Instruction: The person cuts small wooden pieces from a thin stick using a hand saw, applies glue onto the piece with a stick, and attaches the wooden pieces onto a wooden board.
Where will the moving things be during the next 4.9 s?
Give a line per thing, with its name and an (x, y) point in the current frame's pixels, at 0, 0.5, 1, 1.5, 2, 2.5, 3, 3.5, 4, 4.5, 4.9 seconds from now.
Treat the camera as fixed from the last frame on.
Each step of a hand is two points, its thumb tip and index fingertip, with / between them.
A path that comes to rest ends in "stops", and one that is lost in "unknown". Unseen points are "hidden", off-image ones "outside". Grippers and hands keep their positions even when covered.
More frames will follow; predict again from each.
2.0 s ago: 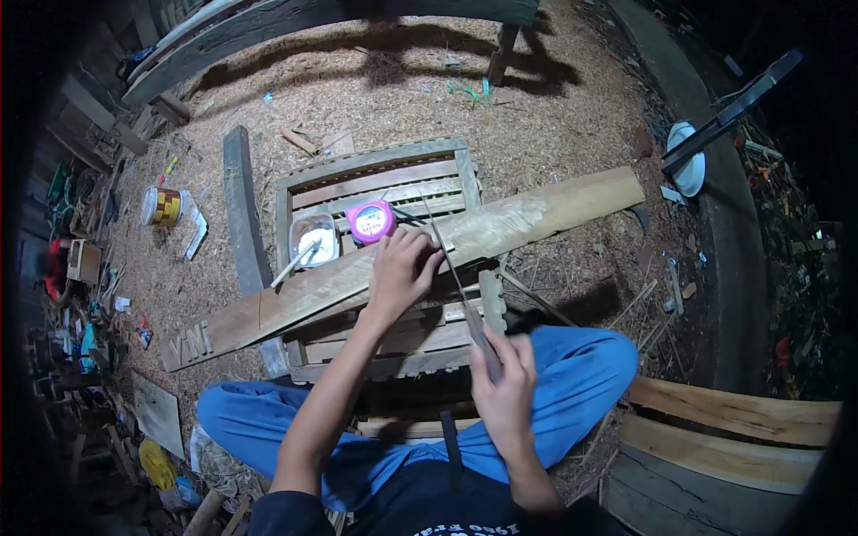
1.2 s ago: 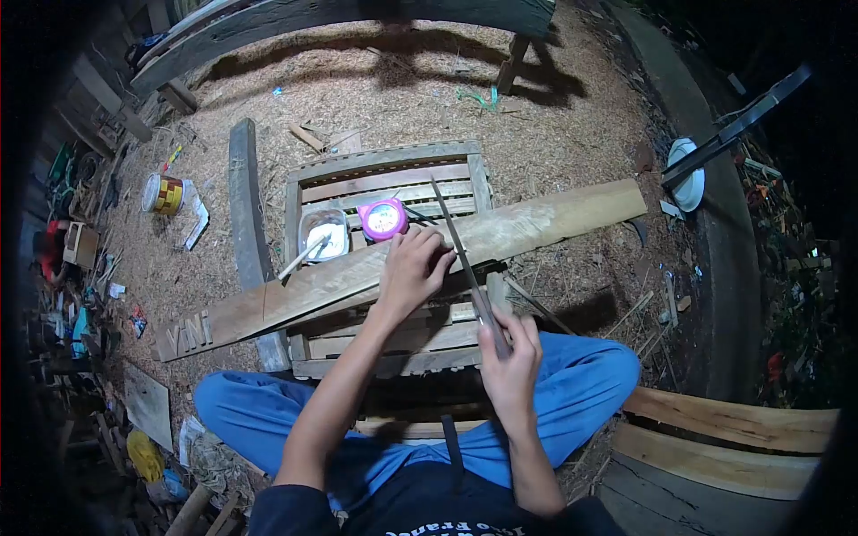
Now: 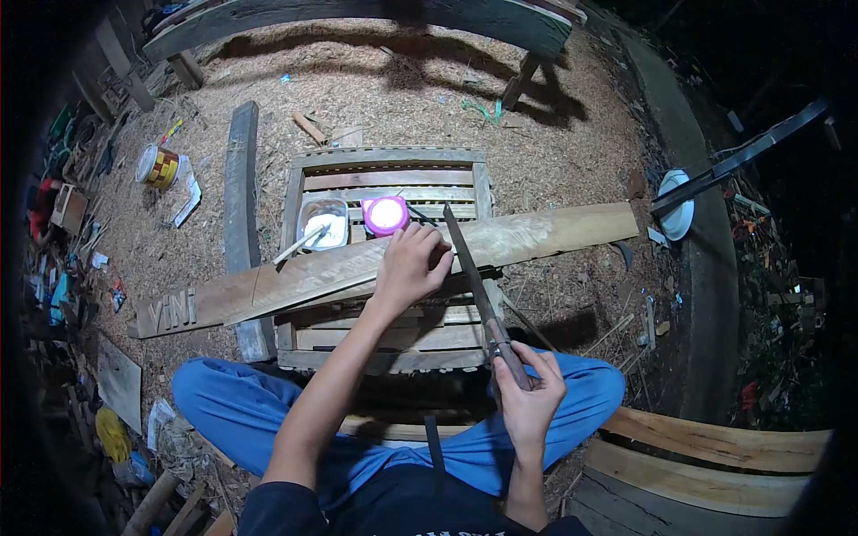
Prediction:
hand saw with wooden handle: (484, 303) (484, 259) (459, 248) (459, 251) (468, 271) (470, 286) (469, 286) (462, 263) (460, 263) (467, 283) (470, 286)
right hand: (499, 363)/(515, 343) (493, 316)/(510, 293) (474, 297)/(486, 278) (469, 309)/(482, 287) (481, 331)/(493, 310) (483, 345)/(493, 325) (480, 343)/(491, 323) (474, 316)/(486, 294) (469, 317)/(481, 296) (477, 339)/(490, 321) (481, 339)/(494, 319)

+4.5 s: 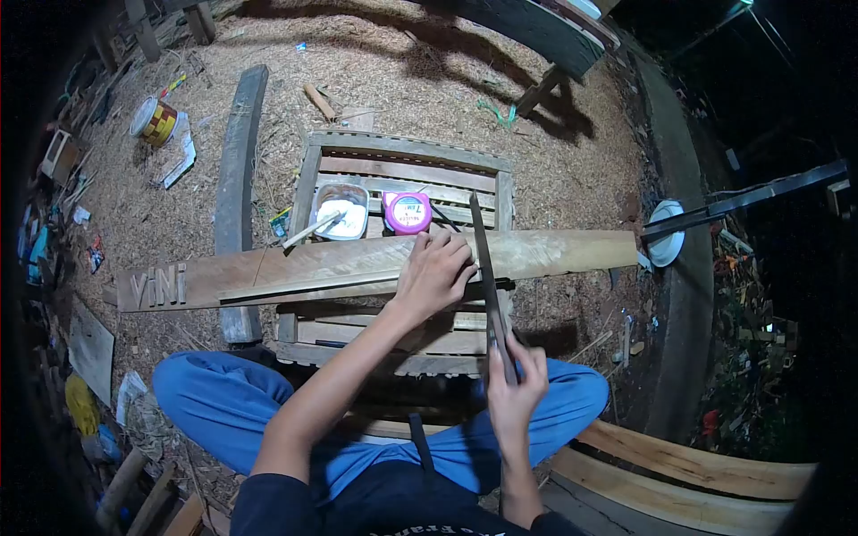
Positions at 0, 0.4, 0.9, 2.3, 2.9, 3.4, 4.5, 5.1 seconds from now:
hand saw with wooden handle: (491, 295) (493, 299) (493, 307) (507, 309) (491, 286) (493, 305) (493, 302) (487, 262)
right hand: (495, 351)/(508, 334) (498, 351)/(512, 334) (497, 365)/(511, 347) (508, 368)/(523, 350) (498, 341)/(510, 323) (501, 365)/(515, 346) (502, 361)/(515, 340) (497, 313)/(510, 294)

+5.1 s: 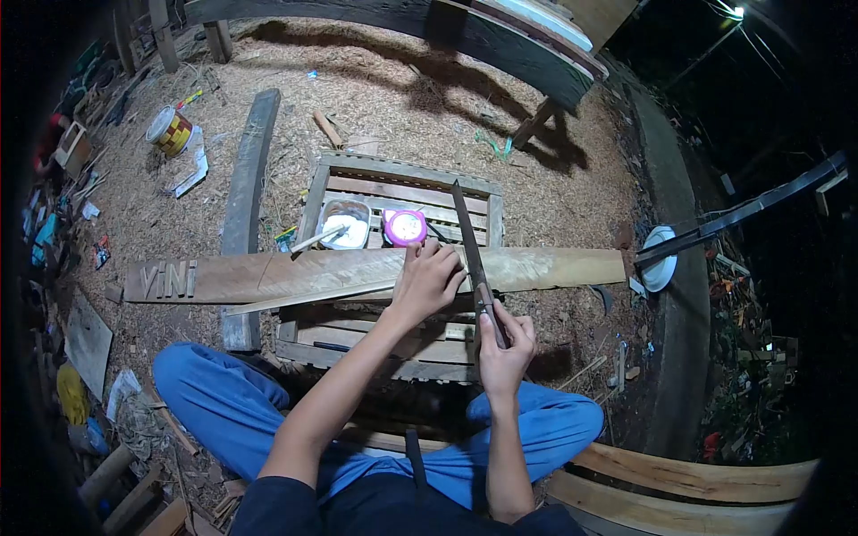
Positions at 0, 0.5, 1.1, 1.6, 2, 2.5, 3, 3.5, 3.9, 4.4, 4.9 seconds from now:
hand saw with wooden handle: (476, 271) (476, 270) (490, 271) (475, 261) (488, 322) (483, 273) (473, 260) (474, 262) (484, 304) (484, 269) (473, 260)
right hand: (485, 318)/(497, 301) (481, 319)/(491, 301) (496, 324)/(509, 305) (483, 308)/(494, 290) (495, 379)/(506, 364) (493, 323)/(511, 305) (479, 304)/(495, 287) (478, 309)/(491, 293) (492, 361)/(505, 344) (498, 319)/(510, 305) (482, 305)/(493, 292)

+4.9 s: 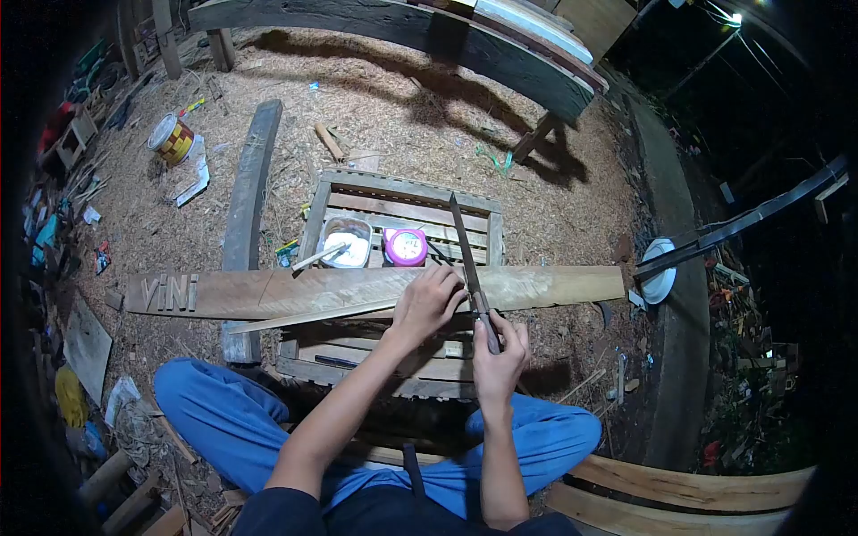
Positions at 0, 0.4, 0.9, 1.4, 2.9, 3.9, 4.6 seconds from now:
hand saw with wooden handle: (473, 280) (475, 292) (501, 311) (475, 283) (483, 319) (498, 315) (491, 273)
right hand: (482, 325)/(493, 312) (482, 343)/(495, 329) (506, 374)/(519, 360) (485, 329)/(501, 313) (495, 359)/(495, 358) (504, 364)/(514, 356) (506, 306)/(512, 298)

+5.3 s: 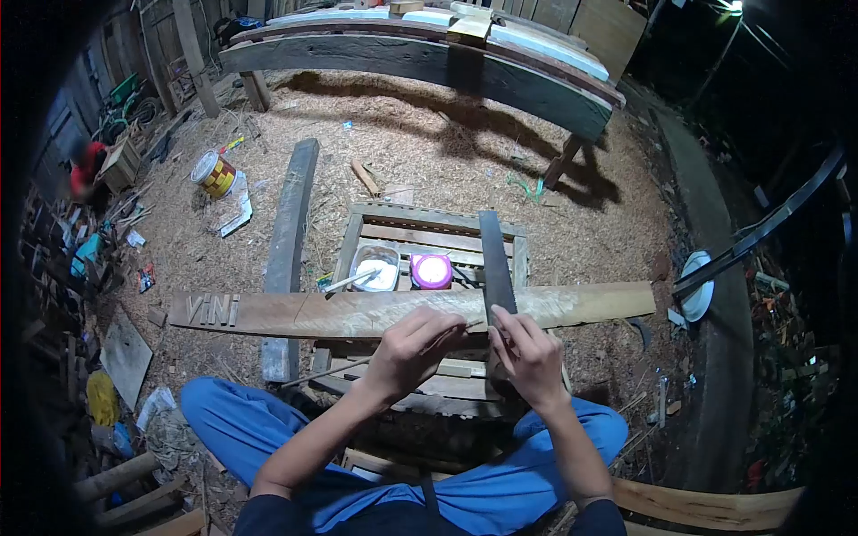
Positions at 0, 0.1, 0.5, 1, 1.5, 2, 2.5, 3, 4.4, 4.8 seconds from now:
long thin wooden stick: (375, 359) (375, 356) (391, 368) (423, 367) (416, 375) (412, 378) (389, 385) (387, 360) (364, 353) (362, 343)
left hand: (456, 337)/(459, 321) (456, 345)/(460, 325) (484, 354)/(485, 337) (508, 363)/(509, 344) (503, 366)/(503, 352) (493, 358)/(498, 338) (491, 359)/(494, 339) (486, 364)/(496, 344) (448, 349)/(453, 337) (455, 348)/(463, 337)
right hand: (493, 333)/(495, 312) (494, 326)/(494, 306) (497, 343)/(501, 349) (523, 343)/(516, 364) (518, 343)/(511, 372) (510, 332)/(501, 351) (508, 350)/(503, 334) (514, 356)/(517, 347) (484, 384)/(500, 350) (494, 378)/(509, 341)

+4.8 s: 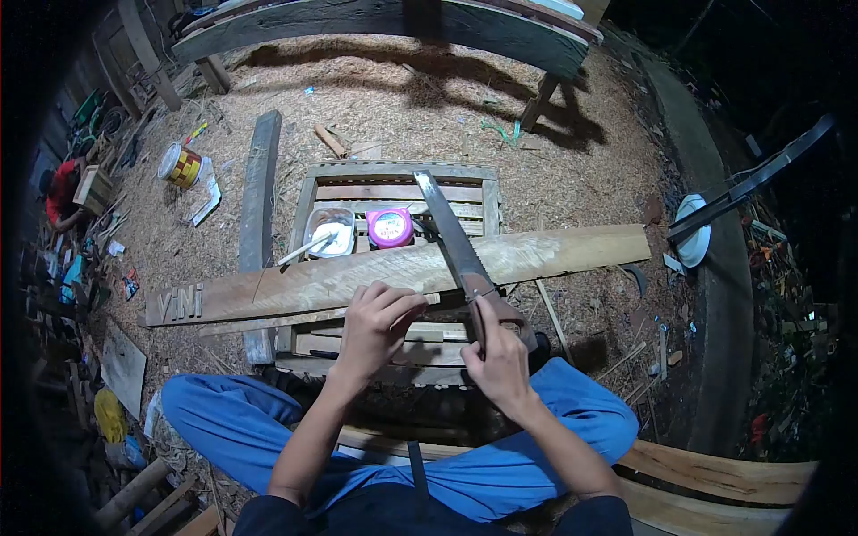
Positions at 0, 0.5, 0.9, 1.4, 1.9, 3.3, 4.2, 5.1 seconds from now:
hand saw with wooden handle: (465, 264) (513, 254) (516, 268) (499, 277) (487, 279) (497, 291) stops
long thin wooden stick: (311, 318) (352, 271) (375, 270) (370, 271) stops
left hand: (415, 313)/(422, 299) (461, 279)/(467, 266) (468, 282)/(472, 271) (476, 281)/(479, 267) (468, 285)/(479, 267) (467, 285)/(486, 265) (467, 287)/(485, 265) (477, 278)/(481, 265)
right hand: (467, 343)/(479, 299) (522, 313)/(539, 286) (523, 329)/(534, 310) (508, 336)/(517, 317) (484, 339)/(499, 320) (500, 342)/(509, 328) (488, 347)/(501, 332) (493, 347)/(503, 334)

